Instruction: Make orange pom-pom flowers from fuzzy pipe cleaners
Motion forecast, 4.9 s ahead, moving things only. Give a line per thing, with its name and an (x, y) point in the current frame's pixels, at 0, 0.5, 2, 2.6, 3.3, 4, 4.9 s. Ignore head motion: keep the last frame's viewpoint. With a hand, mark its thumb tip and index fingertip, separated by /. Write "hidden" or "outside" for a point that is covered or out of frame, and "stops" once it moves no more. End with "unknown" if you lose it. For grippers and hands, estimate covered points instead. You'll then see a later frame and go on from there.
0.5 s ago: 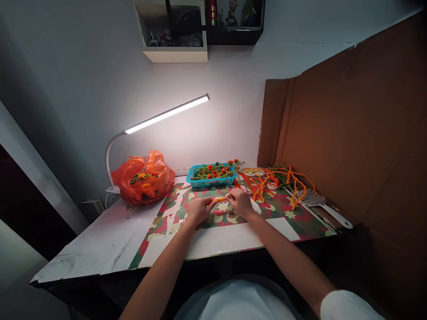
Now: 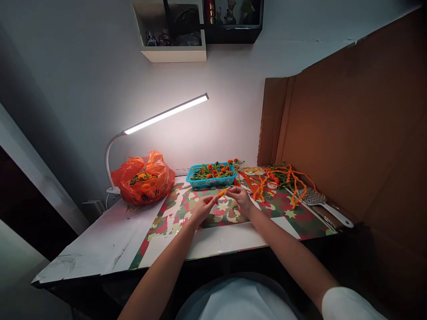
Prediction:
coiled orange pipe cleaner: (222, 193) (223, 205) (220, 203) (221, 193) (217, 199) stops
thin wooden stick: (225, 190) (227, 200) (226, 198) (220, 193) (214, 197) (212, 201) (214, 201)
left hand: (219, 196)/(217, 206) (222, 205)/(216, 215) (218, 197)/(219, 205) (212, 197)/(211, 194) (210, 194)/(211, 198) (208, 195)/(211, 195) (209, 195)/(208, 200)
right hand: (225, 193)/(229, 194) (229, 202)/(230, 200) (225, 197)/(225, 199) (230, 192)/(231, 192) (220, 206)/(220, 207) (221, 212)/(221, 216) (223, 204)/(219, 204)

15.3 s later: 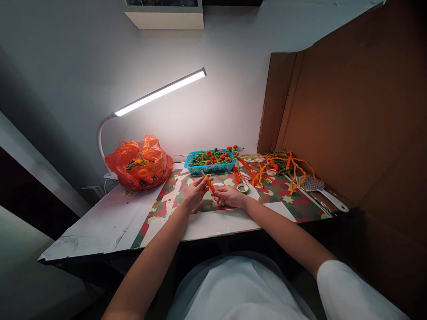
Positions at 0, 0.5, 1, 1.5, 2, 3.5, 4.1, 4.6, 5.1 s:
coiled orange pipe cleaner: (210, 184) (211, 189) (208, 180) (201, 180) (198, 179) (205, 181) (194, 184) (188, 180) (182, 173)
thin wooden stick: (209, 182) (210, 187) (208, 179) (203, 181) (207, 183) (214, 187) (207, 195) (206, 193) (218, 183)
left hand: (208, 179)/(209, 176) (208, 181)/(207, 184) (204, 178)/(204, 177) (213, 183)/(211, 182) (208, 181)/(207, 180) (203, 175)/(211, 179) (187, 174)/(194, 185) (185, 175)/(186, 183) (179, 166)/(183, 176)
right hand: (214, 193)/(213, 196) (211, 197)/(215, 199) (213, 188)/(214, 197) (212, 190)/(219, 198) (216, 191)/(221, 198) (222, 194)/(223, 202) (212, 200)/(213, 206) (213, 201)/(214, 205) (227, 193)/(230, 197)

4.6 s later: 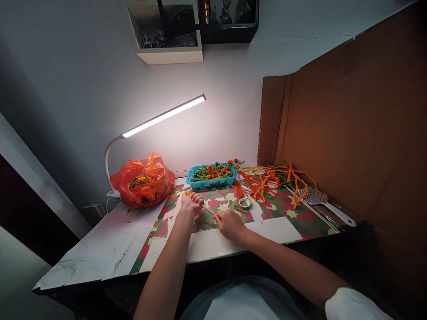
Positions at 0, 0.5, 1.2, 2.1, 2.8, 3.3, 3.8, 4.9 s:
coiled orange pipe cleaner: (190, 196) (184, 190) (196, 199) (197, 200) (198, 203) hidden hidden (201, 198)
thin wooden stick: (208, 210) (220, 199) (219, 203) stops
green pipe cleaner: hidden hidden hidden hidden (258, 156) (218, 187) (217, 185) (217, 189)
left hand: (187, 191)/(188, 199) (181, 183)/(186, 193) (197, 194)/(200, 191) (202, 195)/(203, 192) (207, 196)/(204, 194) (217, 187)/(216, 190) (201, 187)/(202, 187) (191, 186)/(192, 185)
right hand: (215, 217)/(217, 222) (230, 208)/(233, 212) (274, 175)/(274, 176) (278, 173)/(282, 171) (269, 147)/(266, 149) (225, 180)/(224, 180) (231, 181)/(236, 182) (242, 178)/(239, 180)

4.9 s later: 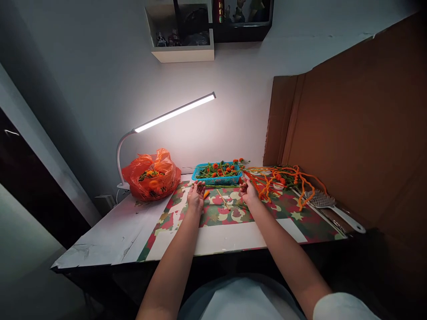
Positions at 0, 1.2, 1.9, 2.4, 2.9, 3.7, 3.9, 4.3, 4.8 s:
green pipe cleaner: (222, 187) (225, 195) (224, 201) (238, 203) (232, 206) (226, 204) (227, 204) (221, 198) (218, 195)
left hand: (196, 182)/(198, 181) (211, 185)/(205, 182) (218, 188)/(215, 196) (220, 189)/(218, 194) (218, 188)/(216, 190) (214, 186)/(212, 189) (219, 189)/(217, 193) (216, 188)/(215, 192) (216, 187)/(216, 188)
right hand: (247, 176)/(244, 179) (224, 187)/(224, 183) (218, 195)/(220, 201) (222, 189)/(221, 196) (220, 192)/(219, 197) (217, 196)/(220, 200) (218, 195)/(221, 200) (216, 198)/(218, 203) (215, 202)/(216, 204)

